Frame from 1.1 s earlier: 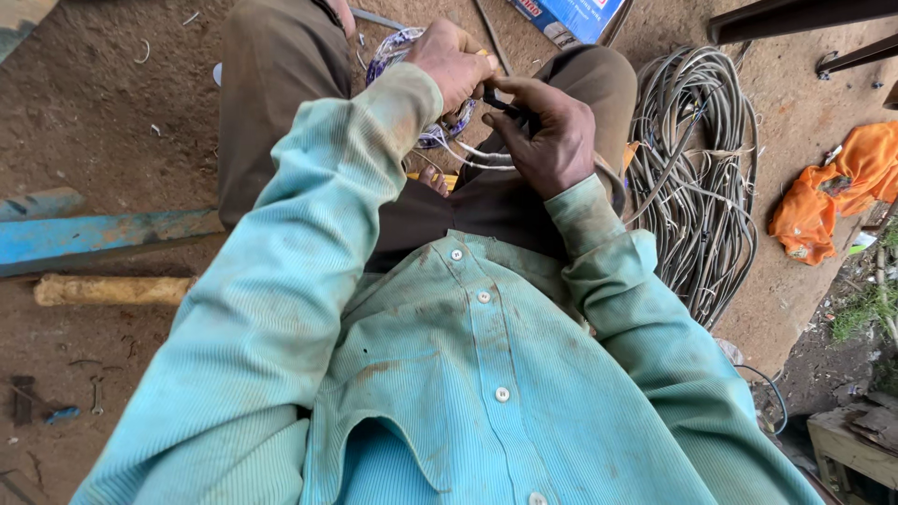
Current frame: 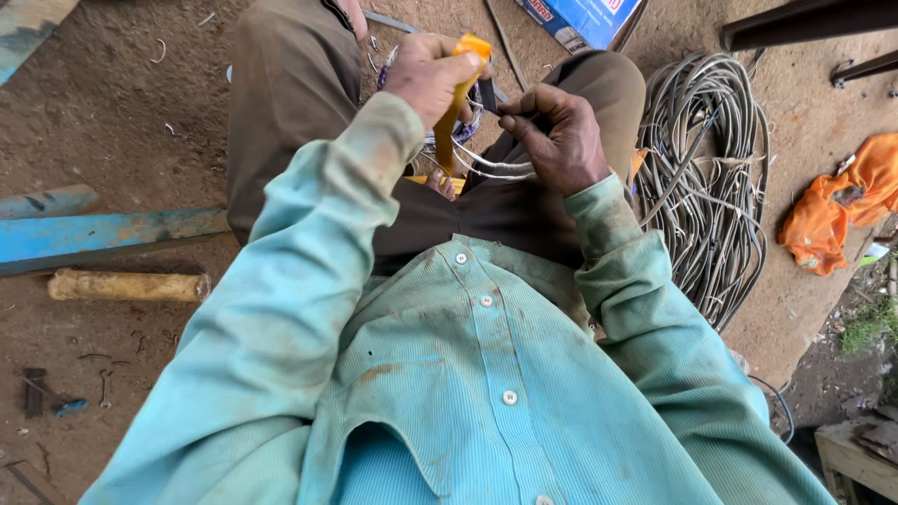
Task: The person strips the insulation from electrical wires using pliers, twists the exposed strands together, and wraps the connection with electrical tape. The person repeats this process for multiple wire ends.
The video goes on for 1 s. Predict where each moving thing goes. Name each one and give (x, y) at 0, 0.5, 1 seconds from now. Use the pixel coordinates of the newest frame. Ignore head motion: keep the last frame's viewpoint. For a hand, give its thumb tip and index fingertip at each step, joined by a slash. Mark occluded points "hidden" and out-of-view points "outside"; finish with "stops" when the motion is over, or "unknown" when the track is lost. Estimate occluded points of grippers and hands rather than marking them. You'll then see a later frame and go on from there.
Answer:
yellow-backed electrical tape strip: (457, 95) (495, 133) (456, 113)
left hand: (474, 56)/(480, 66) outside (475, 117)/(480, 126)

